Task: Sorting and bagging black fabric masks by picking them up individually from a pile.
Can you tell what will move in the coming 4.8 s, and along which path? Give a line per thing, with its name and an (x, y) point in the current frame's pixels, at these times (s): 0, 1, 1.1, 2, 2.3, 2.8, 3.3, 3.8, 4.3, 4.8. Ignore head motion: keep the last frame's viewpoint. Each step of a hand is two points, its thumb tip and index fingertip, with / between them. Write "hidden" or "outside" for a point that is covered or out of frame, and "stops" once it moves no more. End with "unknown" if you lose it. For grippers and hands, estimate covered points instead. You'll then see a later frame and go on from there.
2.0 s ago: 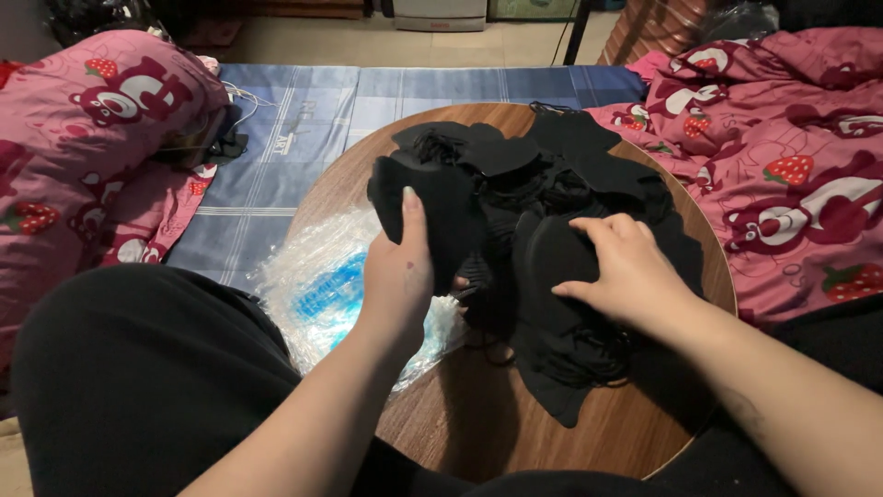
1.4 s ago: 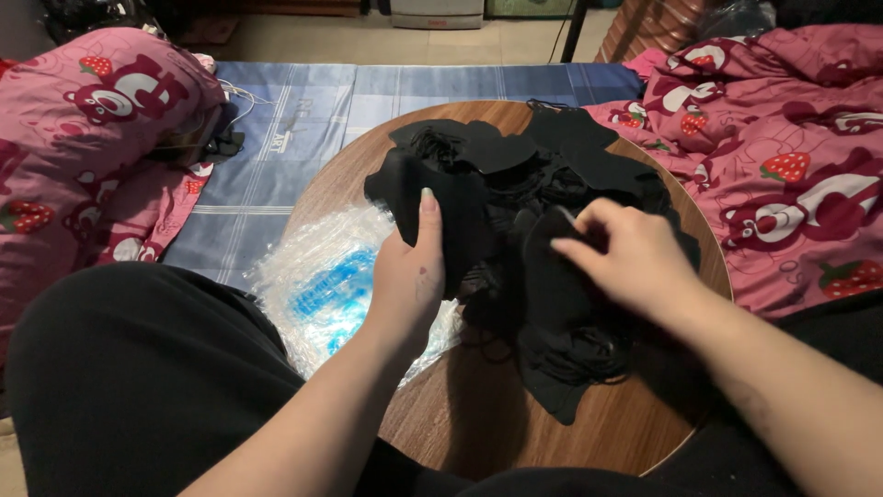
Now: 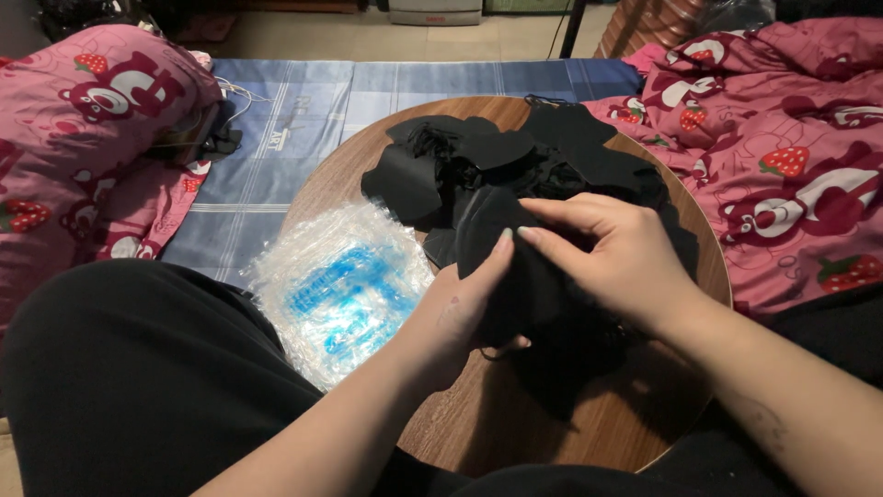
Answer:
stack of black fabric masks: (505, 271) (533, 292) (536, 296) (476, 241) (461, 231) stops
black fabric mask: hidden hidden hidden hidden (562, 278) (562, 278) (562, 278) (562, 278) (565, 278) (573, 253)
left hand: (503, 232)/(529, 271) (521, 257)/(520, 296) (526, 268)/(525, 312) (450, 199)/(468, 248) (433, 189)/(452, 236) (446, 199)/(460, 242) stops
right hand: (536, 240)/(528, 210) (529, 240)/(521, 181) (519, 256)/(507, 193) (548, 257)/(548, 218) (565, 297)/(576, 229) (569, 291)/(564, 229) (568, 285)/(562, 233) (564, 280)/(540, 222) (568, 286)/(545, 237) (584, 222)/(594, 212)

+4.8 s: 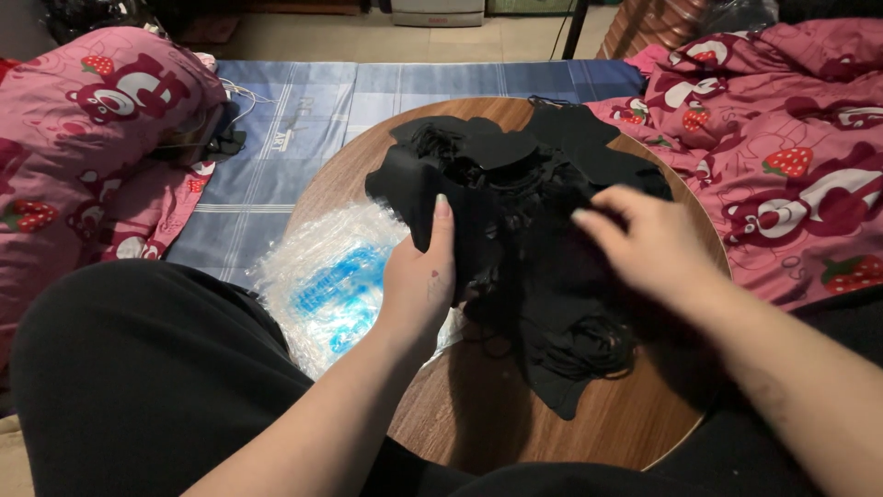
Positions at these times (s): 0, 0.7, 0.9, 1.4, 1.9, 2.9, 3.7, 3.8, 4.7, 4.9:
stack of black fabric masks: (464, 232) (475, 246) (486, 257) (514, 273) (536, 288) (480, 236) (468, 235) (469, 236) (458, 231) (451, 226)
black fabric mask: (574, 251) (534, 245) (530, 257) (526, 271) hidden hidden hidden hidden hidden hidden
black fabric mask: hidden hidden hidden hidden hidden hidden (567, 277) (567, 277) (569, 264) (586, 221)
left hand: (446, 198)/(464, 241) (479, 214)/(519, 250) (490, 221)/(528, 262) (527, 240)/(518, 271) (527, 257)/(526, 293) (453, 201)/(474, 252) (443, 199)/(456, 240) (449, 201)/(462, 244) (441, 191)/(453, 232) (421, 201)/(452, 231)
right hand: (584, 220)/(594, 210) (558, 221)/(555, 196) (548, 231)/(543, 205) (537, 236)/(528, 212) (525, 240)/(517, 187) (551, 254)/(550, 222) (558, 296)/(559, 244) (557, 295)/(552, 231) (577, 241)/(584, 225) (606, 189)/(598, 177)

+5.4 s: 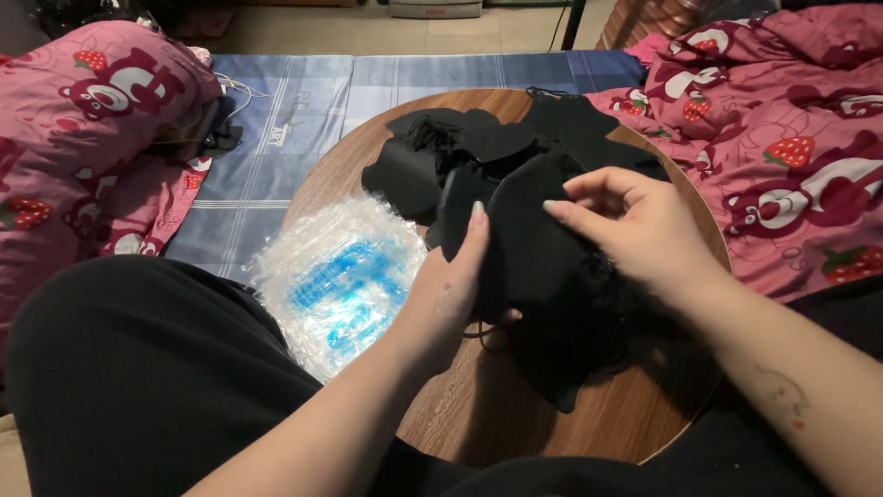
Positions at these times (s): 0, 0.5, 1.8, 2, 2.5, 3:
stack of black fabric masks: (472, 237) (501, 258) (526, 261) stops
black fabric mask: (534, 235) (527, 253) hidden hidden hidden hidden
left hand: (481, 200)/(494, 241) (526, 222)/(526, 261) (516, 288)/(509, 266) (519, 286)/(510, 270) stops
right hand: (557, 210)/(569, 188) (545, 218)/(541, 201) (502, 236)/(511, 207) stops

